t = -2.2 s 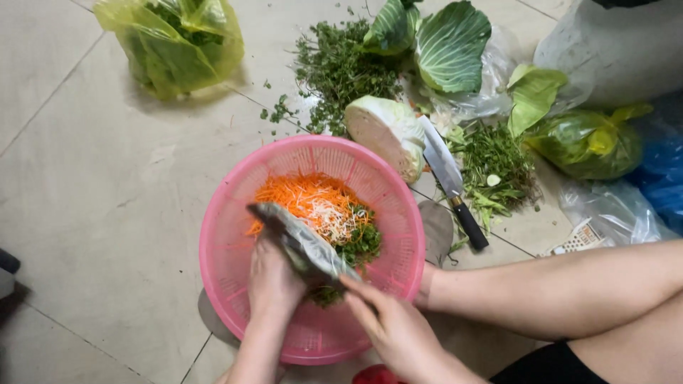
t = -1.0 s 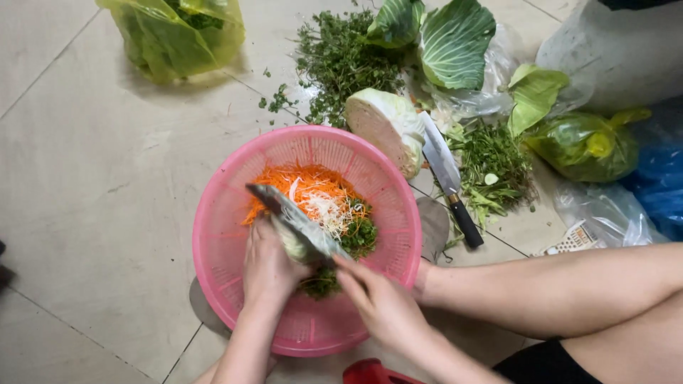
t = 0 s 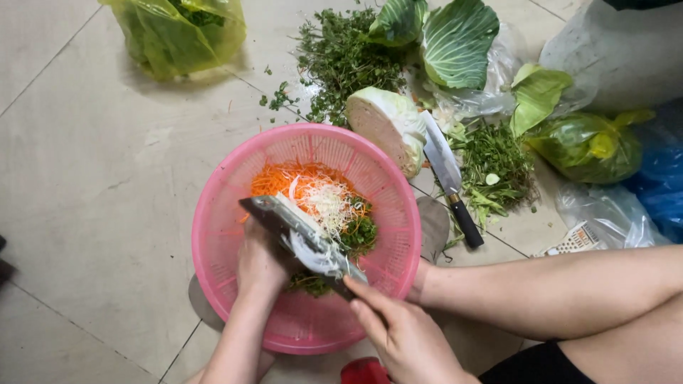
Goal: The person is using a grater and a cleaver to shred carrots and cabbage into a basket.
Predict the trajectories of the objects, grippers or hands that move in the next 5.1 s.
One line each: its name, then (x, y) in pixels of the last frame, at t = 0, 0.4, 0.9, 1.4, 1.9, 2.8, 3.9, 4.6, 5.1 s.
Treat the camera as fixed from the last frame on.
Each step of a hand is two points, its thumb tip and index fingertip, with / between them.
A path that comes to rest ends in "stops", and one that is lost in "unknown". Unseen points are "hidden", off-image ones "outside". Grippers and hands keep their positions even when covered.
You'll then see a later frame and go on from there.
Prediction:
dark shredding cleaver with wooden handle: (307, 244) (299, 247) (301, 213) (305, 211) (308, 230) (306, 204) (305, 210) (318, 224) (298, 212)
pale green cabbage chunk: (300, 222) (299, 222) (289, 226) (292, 225) (285, 230) (296, 222) (292, 225) stops
right hand: (354, 298)/(346, 273) (346, 292)/(339, 268) (341, 270)/(338, 249) (344, 261)/(340, 245) (341, 274)/(338, 253) (343, 250)/(342, 236) (342, 259)/(338, 246) (349, 265)/(346, 248) (340, 267)/(337, 247)

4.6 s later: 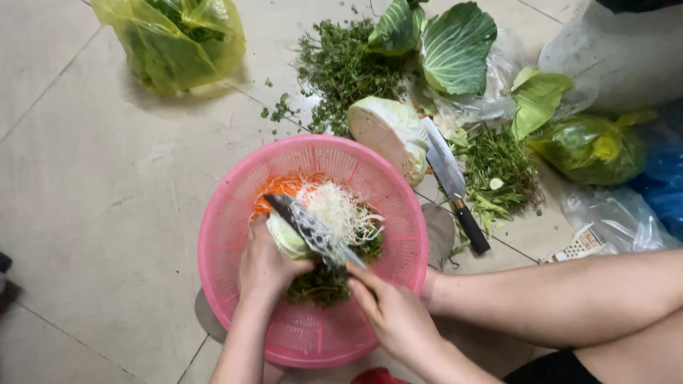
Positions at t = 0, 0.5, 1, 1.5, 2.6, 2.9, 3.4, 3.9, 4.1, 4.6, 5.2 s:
dark shredding cleaver with wooden handle: (316, 234) (295, 223) (302, 217) (309, 237) (297, 235) (290, 208) (301, 236) (303, 208) (302, 221) (312, 226) (292, 205)
right hand: (349, 274)/(345, 256) (339, 277)/(336, 256) (347, 260)/(344, 247) (350, 275)/(345, 257) (345, 292)/(340, 268) (333, 261)/(332, 244) (350, 288)/(345, 265) (343, 259)/(342, 244) (343, 275)/(339, 254) (347, 271)/(345, 253) (330, 263)/(330, 246)

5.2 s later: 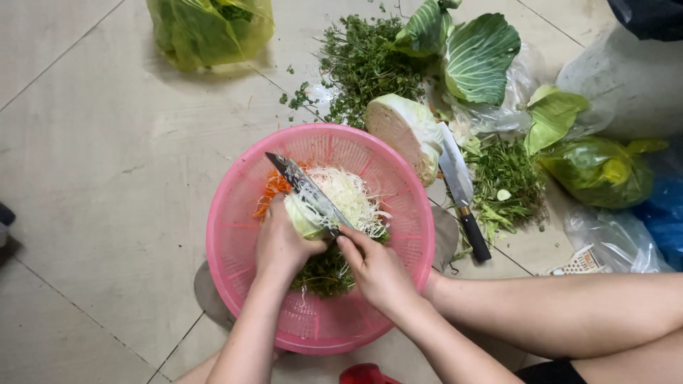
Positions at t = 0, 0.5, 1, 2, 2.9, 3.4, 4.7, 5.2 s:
dark shredding cleaver with wooden handle: (312, 193) (320, 205) (314, 212) (328, 205) (359, 224) (319, 210) (322, 228) (318, 232)
pale green cabbage chunk: (304, 217) (305, 216) (299, 220) (308, 211) (280, 211) (304, 220) (299, 228) (308, 244)
left hand: (323, 242)/(284, 197) (327, 244)/(288, 194) (323, 246)/(283, 198) (326, 244)/(287, 195) (293, 245)/(260, 192) (326, 254)/(278, 197) (322, 254)/(284, 204) (320, 257)/(291, 209)
right hand: (344, 252)/(343, 237) (353, 247)/(352, 234) (351, 261)/(350, 244) (356, 258)/(354, 245) (376, 273)/(374, 265) (358, 266)/(355, 248) (364, 286)/(358, 265) (358, 287)/(354, 263)

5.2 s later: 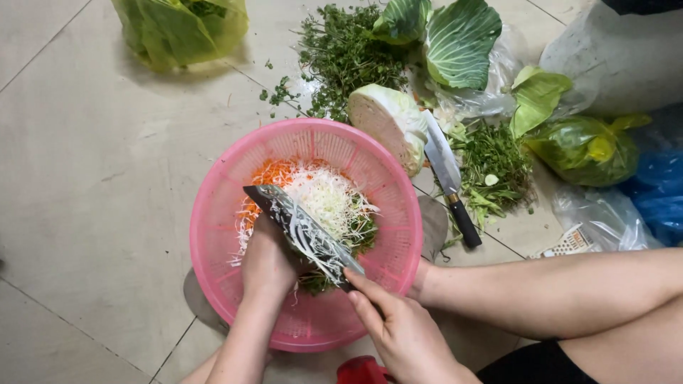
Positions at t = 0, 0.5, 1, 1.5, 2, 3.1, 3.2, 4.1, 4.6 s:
dark shredding cleaver with wooden handle: (306, 237) (306, 232) (299, 216) (301, 210) (302, 215) (308, 240) (297, 211) (299, 205) (302, 216)
pale green cabbage chunk: (298, 249) (293, 239) (295, 236) (298, 230) (296, 232) (288, 237) (294, 232) stops
right hand: (349, 291)/(344, 266) (352, 287)/(347, 265) (340, 272)/(337, 254) (336, 258)/(333, 245) (340, 264)/(336, 251) (355, 294)/(347, 272) (339, 262)/(335, 247) (336, 251)/(333, 243) (343, 263)/(339, 250)

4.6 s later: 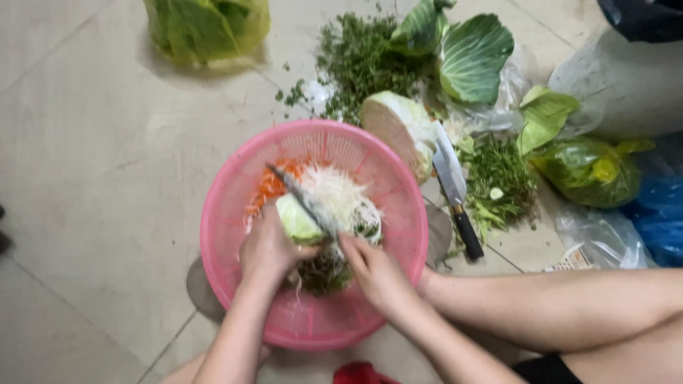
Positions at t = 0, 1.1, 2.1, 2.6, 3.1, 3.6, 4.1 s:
dark shredding cleaver with wooden handle: (308, 206) (304, 215) (307, 221) (302, 239) (303, 204) (297, 215) (305, 227)
pale green cabbage chunk: (299, 219) (289, 224) (283, 223) (285, 219) (286, 214) (286, 224) (286, 230)
left hand: (318, 251)/(281, 209) (311, 243)/(275, 204) (307, 248)/(269, 204) (303, 248)/(269, 206) (305, 249)/(265, 208) (310, 256)/(269, 204) (305, 256)/(268, 212)
right hand: (346, 254)/(342, 242) (345, 269)/(340, 251) (342, 265)/(338, 248) (347, 293)/(340, 269) (338, 255)/(336, 239) (343, 269)/(338, 253) (344, 275)/(341, 258)

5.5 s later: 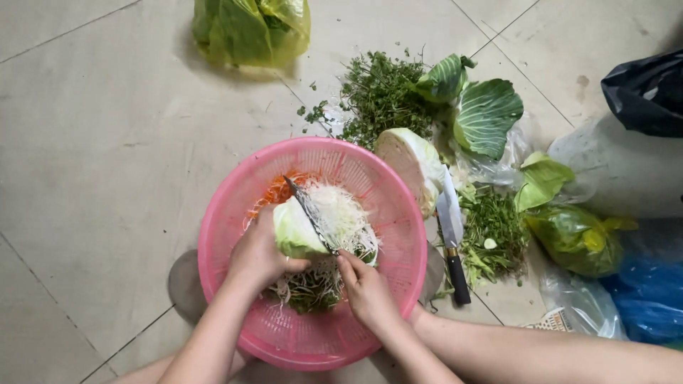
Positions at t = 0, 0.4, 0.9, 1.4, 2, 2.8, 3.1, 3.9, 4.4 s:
dark shredding cleaver with wooden handle: (313, 217) (351, 206) (382, 198) (398, 177) (374, 180) (314, 262) (323, 248) (319, 255) (319, 207)
pale green cabbage chunk: (299, 229) (272, 218) (315, 250) (349, 289) (330, 244) (300, 239) (297, 251) (294, 243) (307, 239)
left hand: (306, 262)/(278, 208) (278, 254)/(249, 199) (260, 294)/(283, 239) (316, 257)/(346, 253) (285, 221)/(323, 213) (265, 219)/(302, 219) (270, 223)/(306, 225) (272, 214)/(303, 220) (272, 220)/(306, 221)
right hand: (344, 266)/(343, 256) (367, 257)/(362, 265) (385, 244)/(363, 259) (399, 234)/(382, 229) (394, 242)/(385, 232) (363, 330)/(358, 301) (367, 307)/(363, 283) (362, 319)/(356, 290) (355, 286)/(353, 265)

